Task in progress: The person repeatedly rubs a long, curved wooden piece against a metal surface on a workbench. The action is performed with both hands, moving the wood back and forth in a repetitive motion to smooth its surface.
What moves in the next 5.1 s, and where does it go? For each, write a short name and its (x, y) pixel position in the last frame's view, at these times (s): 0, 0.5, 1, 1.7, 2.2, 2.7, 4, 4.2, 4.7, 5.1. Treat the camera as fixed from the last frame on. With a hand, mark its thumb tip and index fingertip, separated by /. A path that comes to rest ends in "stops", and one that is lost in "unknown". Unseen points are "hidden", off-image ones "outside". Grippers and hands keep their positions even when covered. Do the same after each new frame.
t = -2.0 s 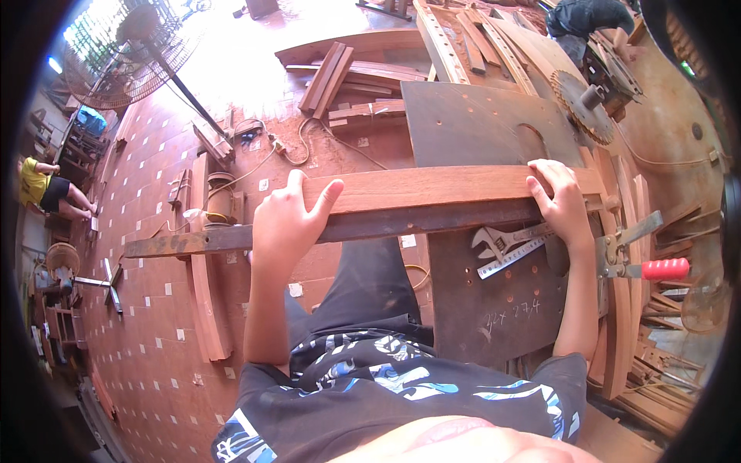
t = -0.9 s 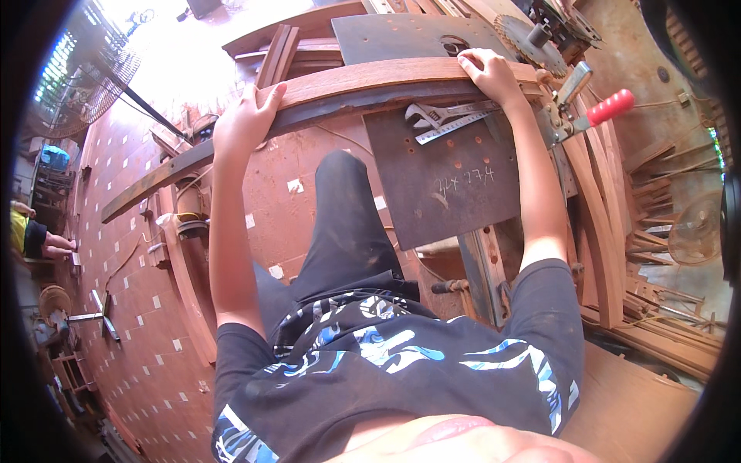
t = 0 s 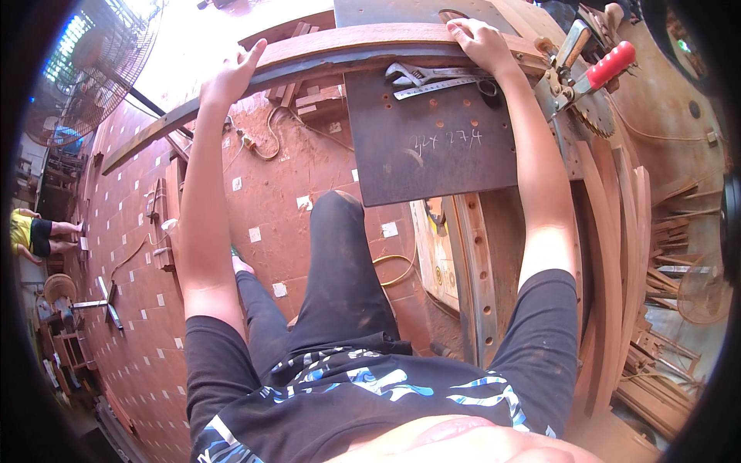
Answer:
long curved wooden piece: (380, 35) (355, 19) hidden hidden hidden (403, 108) (416, 156) (407, 120) (395, 60) (384, 27)
dark metal sliding table with fence bar: (426, 93) (423, 74) (406, 65) (434, 102) (449, 140) (465, 190) (470, 240) (467, 200) (450, 131) (436, 85)
left hand: (267, 50)/(247, 56) (255, 36)/(245, 29) (212, 50)/(229, 26) (246, 59)/(239, 43) (253, 84)/(237, 78) (266, 121)/(238, 119) (277, 179)/(256, 166) (277, 138)/(254, 134) (275, 76)/(249, 78) (271, 43)/(250, 46)
right hand: (447, 28)/(453, 21) (444, 9)/(446, 9) outside (457, 22)/(455, 15) (478, 56)/(476, 47) (502, 97)/(500, 86) (529, 132)/(525, 122) (517, 104)/(513, 96) (487, 53)/(486, 48) (467, 18)/(466, 13)

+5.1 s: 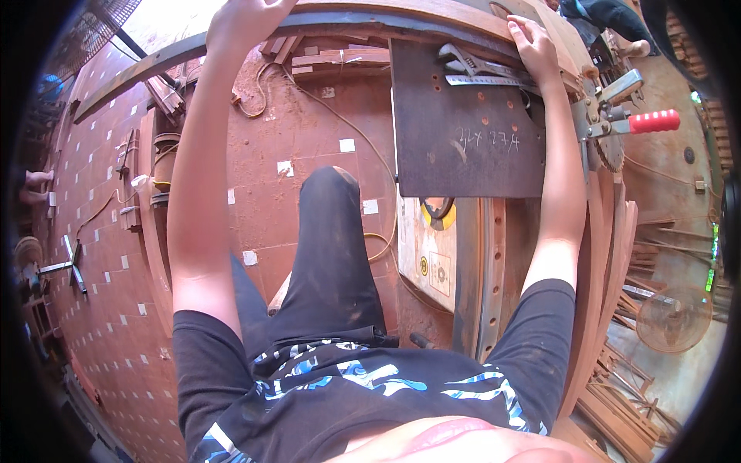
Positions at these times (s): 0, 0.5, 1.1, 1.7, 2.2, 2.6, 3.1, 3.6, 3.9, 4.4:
long curved wooden piece: (426, 8) outside outside (418, 39) (436, 108) (433, 120) (431, 91) (424, 102) (425, 90) (437, 69)
dark metal sliding table with fence bar: (465, 83) (451, 53) (454, 58) (475, 114) (475, 196) (481, 207) (477, 174) (480, 185) (474, 174) (470, 164)
left hand: outside outside outside (271, 32)/(260, 32) (248, 106)/(235, 93) (244, 113)/(228, 107) (251, 96)/(228, 95) (244, 99)/(233, 96) (241, 85)/(234, 80) (245, 59)/(230, 52)
right hand: (512, 24)/(511, 18) outside (493, 4)/(496, 8) (508, 55)/(510, 53) (521, 114)/(524, 108) (524, 119)/(528, 109) (520, 104)/(526, 93) (526, 114)/(532, 101) (524, 103)/(529, 91) (530, 83)/(530, 77)

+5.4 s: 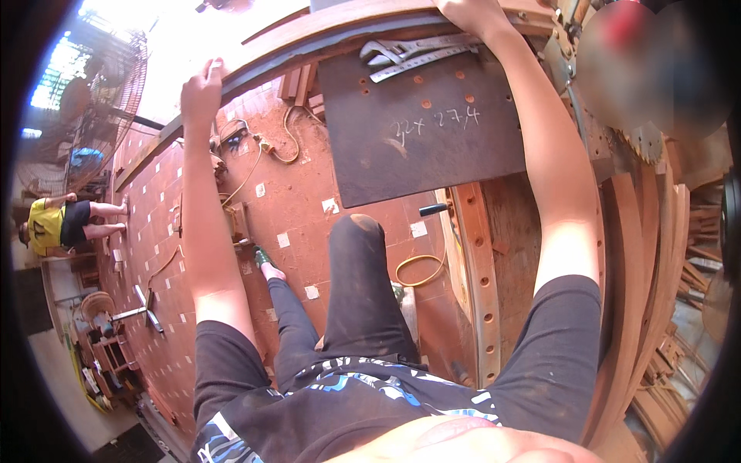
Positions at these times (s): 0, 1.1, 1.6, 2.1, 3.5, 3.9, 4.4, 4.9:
long curved wooden piece: (342, 16) (343, 17) (342, 22) (333, 32) (301, 52) (301, 59) (303, 65) (315, 80)
dark metal sliding table with fence bar: (411, 75) (407, 71) (417, 75) (418, 78) (340, 93) (343, 93) (339, 91) (352, 106)
left hand: (217, 61)/(210, 61) (226, 54)/(215, 60) (221, 56)/(213, 64) (201, 88)/(199, 77) (186, 118)/(170, 93) (188, 119)/(177, 111) (199, 136)/(181, 109) (212, 132)/(193, 114)
right hand: outside outside outside outside/(437, 1) (434, 17)/(430, 12) (469, 14)/(465, 8) (470, 17)/(467, 14) (492, 26)/(486, 24)

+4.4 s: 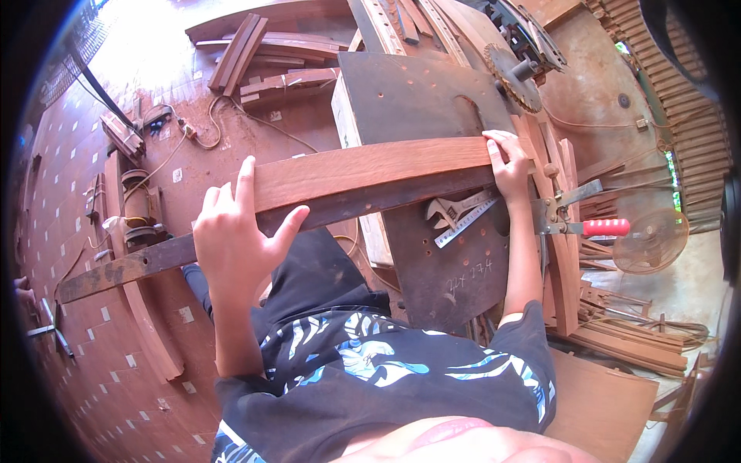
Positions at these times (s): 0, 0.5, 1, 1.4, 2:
long curved wooden piece: (396, 160) (396, 171) (410, 103) (400, 65) (381, 32)
dark metal sliding table with fence bar: (438, 206) (437, 213) (440, 164) (425, 115) (421, 79)
left hand: (300, 208)/(248, 159) (308, 203)/(264, 168) (299, 115)/(264, 99) (296, 65)/(265, 56) (284, 33)/(256, 24)
right hand: (491, 142)/(487, 134) (498, 147)/(493, 141) (509, 99)/(508, 95) (583, 78)/(566, 82) (561, 35)/(564, 53)

